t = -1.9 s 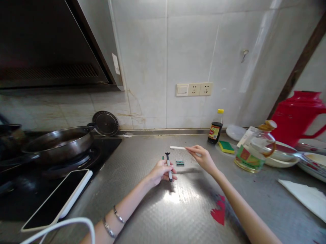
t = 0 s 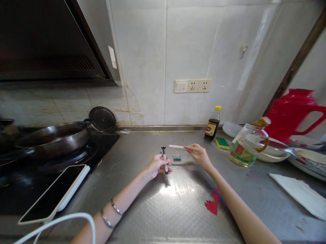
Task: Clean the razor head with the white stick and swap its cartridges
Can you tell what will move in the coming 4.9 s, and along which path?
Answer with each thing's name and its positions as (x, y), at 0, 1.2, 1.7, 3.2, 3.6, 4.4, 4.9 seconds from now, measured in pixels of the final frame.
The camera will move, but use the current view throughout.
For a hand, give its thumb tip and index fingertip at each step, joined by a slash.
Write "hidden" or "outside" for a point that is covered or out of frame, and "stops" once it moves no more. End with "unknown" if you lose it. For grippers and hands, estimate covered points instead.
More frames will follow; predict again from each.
white cleaning stick: (181, 147) (179, 148) (180, 147) (178, 148) (185, 141) (185, 154) (174, 163)
right hand: (186, 150)/(183, 147) (185, 151)/(181, 148) (185, 150)/(182, 147) (184, 151)/(180, 147) (190, 146)/(188, 140) (186, 161)/(182, 164) (175, 170)/(174, 176)

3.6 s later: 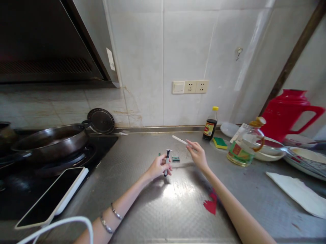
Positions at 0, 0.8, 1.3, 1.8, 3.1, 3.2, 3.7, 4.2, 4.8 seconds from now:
white cleaning stick: (183, 142) (183, 155) (172, 164) (170, 165) (170, 163) (168, 169) (170, 165) (174, 162) (172, 169)
right hand: (188, 146)/(186, 140) (183, 162)/(180, 165) (173, 170)/(172, 177) (170, 171)/(170, 179) (170, 172)/(168, 180) (169, 175)/(167, 180) (170, 175)/(168, 181) (174, 173)/(173, 180) (172, 177)/(171, 183)

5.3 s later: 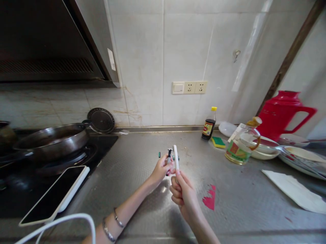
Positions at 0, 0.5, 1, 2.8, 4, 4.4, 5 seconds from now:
black and silver razor handle: (169, 161) (165, 159) (165, 168) (166, 169) (165, 169) (166, 169) (166, 165)
white cleaning stick: (177, 162) (188, 171) (182, 173) (177, 166) (180, 173) (182, 168) (185, 165)
left hand: (175, 163)/(173, 161) (173, 161)/(171, 160) (175, 167)/(166, 174) (175, 170)/(167, 175) (176, 169)/(167, 176) (177, 169)/(168, 176) (175, 162)/(170, 173)
right hand: (175, 172)/(174, 179) (189, 182)/(183, 180) (191, 183)/(183, 173) (185, 172)/(178, 166) (188, 175)/(181, 168) (188, 174)/(181, 167) (190, 172)/(185, 163)

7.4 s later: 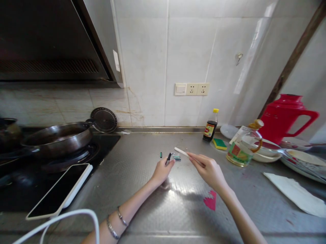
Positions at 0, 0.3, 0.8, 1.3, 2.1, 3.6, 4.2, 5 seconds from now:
white cleaning stick: (185, 154) (181, 157) (185, 155) (181, 147) (174, 152) (175, 153) (174, 153) (180, 150)
left hand: (175, 160)/(172, 165) (173, 159)/(172, 164) (173, 158)/(171, 165) (170, 155)/(171, 161) (168, 156)/(169, 163) (170, 158)/(171, 164) stops
right hand: (192, 159)/(187, 154) (189, 164)/(184, 157) (190, 163)/(186, 156) (186, 151)/(181, 147) (178, 154)/(174, 151) (178, 154)/(174, 153) (179, 155)/(174, 153) (183, 153)/(179, 150)

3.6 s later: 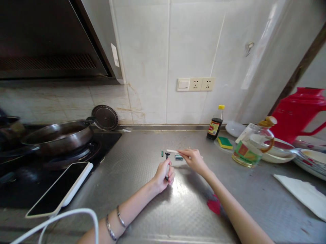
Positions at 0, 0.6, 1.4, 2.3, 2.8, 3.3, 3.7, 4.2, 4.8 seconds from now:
black and silver razor handle: (167, 167) (168, 167) (168, 166) (168, 166) (168, 165) (169, 166) (169, 165) (166, 159) (168, 160)
white cleaning stick: (176, 152) (176, 152) (182, 149) (181, 160) (181, 162) (183, 164) (183, 163) (180, 156) (180, 159)
left hand: (171, 157)/(172, 164) (172, 157)/(173, 164) (171, 156)/(173, 164) (179, 164)/(170, 174) (178, 164)/(169, 173) (179, 166)/(170, 174) (180, 165)/(171, 174) (172, 157)/(169, 165) (174, 157)/(171, 167)
right hand: (180, 154)/(176, 152) (180, 154)/(176, 152) (185, 152)/(181, 149) (186, 163)/(180, 159) (188, 163)/(182, 159) (188, 165)/(183, 161) (189, 164)/(182, 160) (185, 163)/(180, 155) (184, 166)/(180, 159)

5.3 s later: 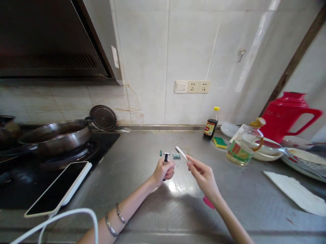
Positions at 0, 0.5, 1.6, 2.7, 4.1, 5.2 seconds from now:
white cleaning stick: (185, 157) (180, 160) (176, 149) (172, 153) (179, 150) (174, 170)
left hand: (176, 163)/(167, 170) (177, 165)/(166, 172) (169, 159)/(170, 164) (168, 160)/(168, 166) (170, 155)/(170, 164) (173, 160)/(172, 165)
right hand: (189, 164)/(185, 157) (184, 170)/(179, 161) (180, 151)/(175, 150) (175, 155)/(171, 154) (180, 152)/(177, 151) (173, 169)/(171, 174)

